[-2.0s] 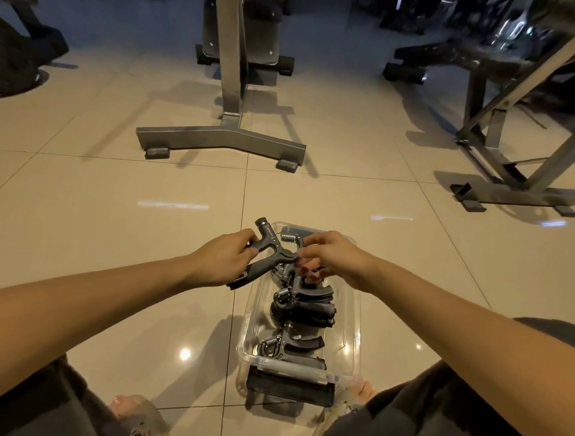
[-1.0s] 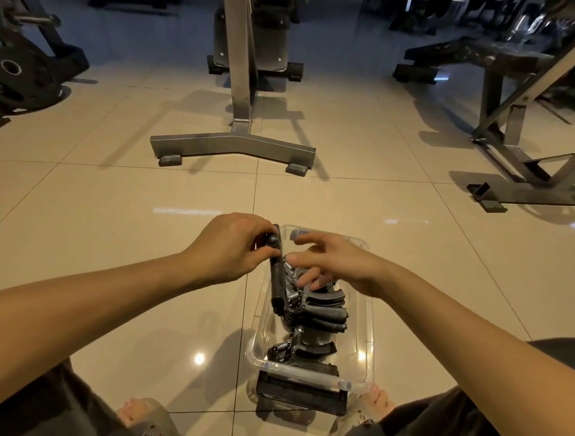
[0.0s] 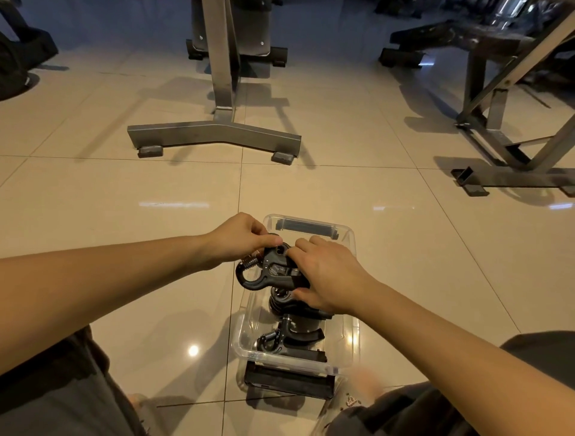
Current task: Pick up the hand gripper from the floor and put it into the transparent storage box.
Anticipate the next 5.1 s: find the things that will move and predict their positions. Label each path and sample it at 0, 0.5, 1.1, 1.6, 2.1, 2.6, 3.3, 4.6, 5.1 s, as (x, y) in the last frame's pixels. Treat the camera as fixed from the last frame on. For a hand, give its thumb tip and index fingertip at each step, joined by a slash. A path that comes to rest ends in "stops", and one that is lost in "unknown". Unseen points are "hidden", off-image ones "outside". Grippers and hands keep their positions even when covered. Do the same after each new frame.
black hand gripper: (272, 270) (295, 330) (289, 338) stops
left hand: (283, 238)/(270, 250) (252, 326)/(265, 257) (251, 328)/(262, 256) (240, 310)/(245, 255) outside outside outside outside outside
right hand: (288, 288)/(290, 255) (318, 345)/(315, 318) (311, 350)/(304, 333) (282, 323)/(291, 303) (48, 261)/(67, 237) outside outside outside outside

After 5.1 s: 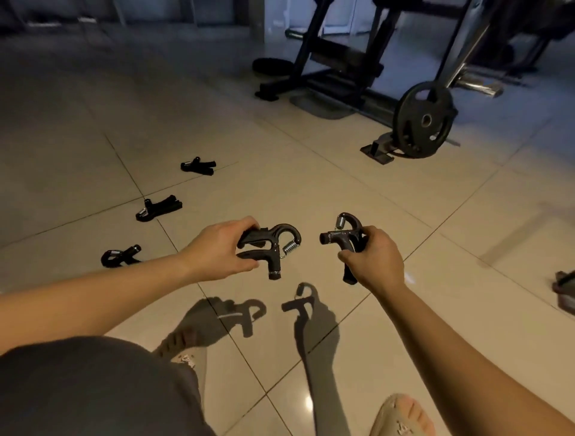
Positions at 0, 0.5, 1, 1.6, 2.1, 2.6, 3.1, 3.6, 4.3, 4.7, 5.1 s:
black hand gripper: (348, 240) outside hidden hidden hidden hidden hidden hidden hidden hidden hidden
black hand gripper: (269, 245) outside hidden hidden hidden hidden hidden hidden hidden hidden hidden
left hand: (261, 263)/(261, 235) outside unknown
right hand: (343, 253)/(354, 239) outside unknown

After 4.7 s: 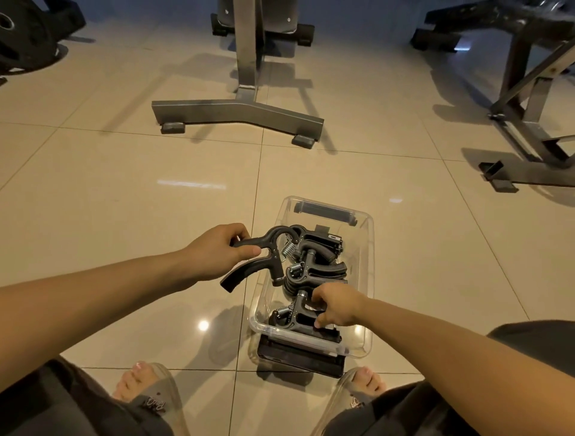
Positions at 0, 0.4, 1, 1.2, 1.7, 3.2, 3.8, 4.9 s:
black hand gripper: (265, 254) (270, 230) (286, 241) (282, 226) (305, 273) (311, 278) (311, 278) hidden
left hand: (260, 246)/(249, 251) (261, 224)/(256, 231) (264, 203)/(273, 206) (254, 215)/(257, 217) (268, 299)/(271, 250) (257, 303)/(267, 244) outside outside
right hand: (313, 324)/(313, 301) (286, 249)/(284, 247) (299, 207)/(303, 206) (285, 250)/(299, 217) (312, 291)/(318, 268) (294, 269)/(303, 249) (80, 197)/(98, 176) outside

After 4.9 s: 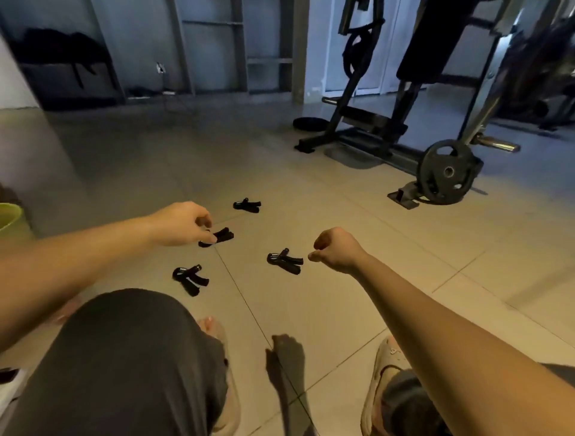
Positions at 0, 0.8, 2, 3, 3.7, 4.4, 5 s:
black hand gripper: (285, 262) (278, 253) (285, 235) (561, 269) hidden hidden hidden
black hand gripper: (190, 278) (191, 275) (237, 238) (439, 274) hidden hidden hidden
left hand: (219, 240)/(213, 227) (213, 273)/(189, 264) (238, 248)/(233, 238) (425, 306)/(405, 256) unknown
right hand: (307, 254)/(315, 248) (278, 260)/(283, 251) (282, 249)/(292, 239) (520, 308)/(546, 257) unknown

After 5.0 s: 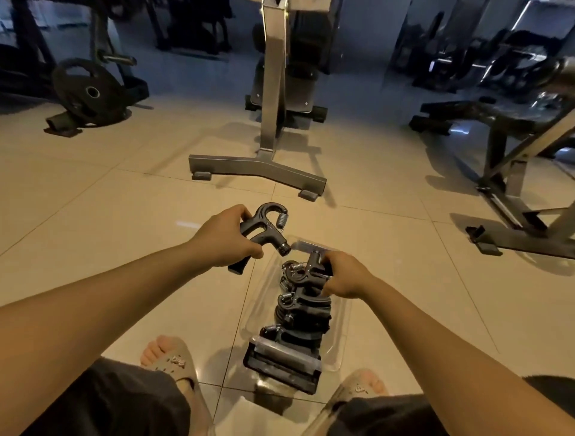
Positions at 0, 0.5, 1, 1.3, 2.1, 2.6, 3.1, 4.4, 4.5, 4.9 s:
black hand gripper: (307, 272) (299, 293) (298, 300) (297, 299) (303, 300) stops
black hand gripper: (262, 232) (270, 231) (277, 235) (281, 237) (301, 214) (304, 212) (311, 200) (299, 268) stops
left hand: (265, 251)/(254, 222) (270, 245)/(264, 225) (275, 247)/(272, 230) (279, 247)/(276, 232) (306, 215)/(296, 205) (297, 194)/(291, 204) (286, 201)/(287, 197) (270, 280)/(284, 242) stops
right hand: (323, 292)/(322, 269) (303, 309)/(307, 283) (305, 308)/(308, 285) (305, 308)/(308, 286) (310, 217)/(313, 223) (309, 216)/(312, 217) (302, 216)/(308, 199) (302, 275)/(311, 262) (303, 274)/(311, 261) (308, 279)/(314, 263)

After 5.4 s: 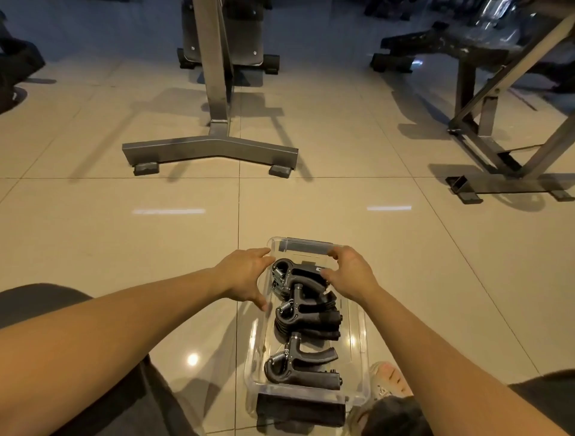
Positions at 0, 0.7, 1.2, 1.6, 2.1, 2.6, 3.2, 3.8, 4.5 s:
left hand: (270, 307)/(275, 253) (58, 325)/(66, 261) outside unknown
right hand: (320, 268)/(328, 251) (112, 300)/(136, 261) outside unknown

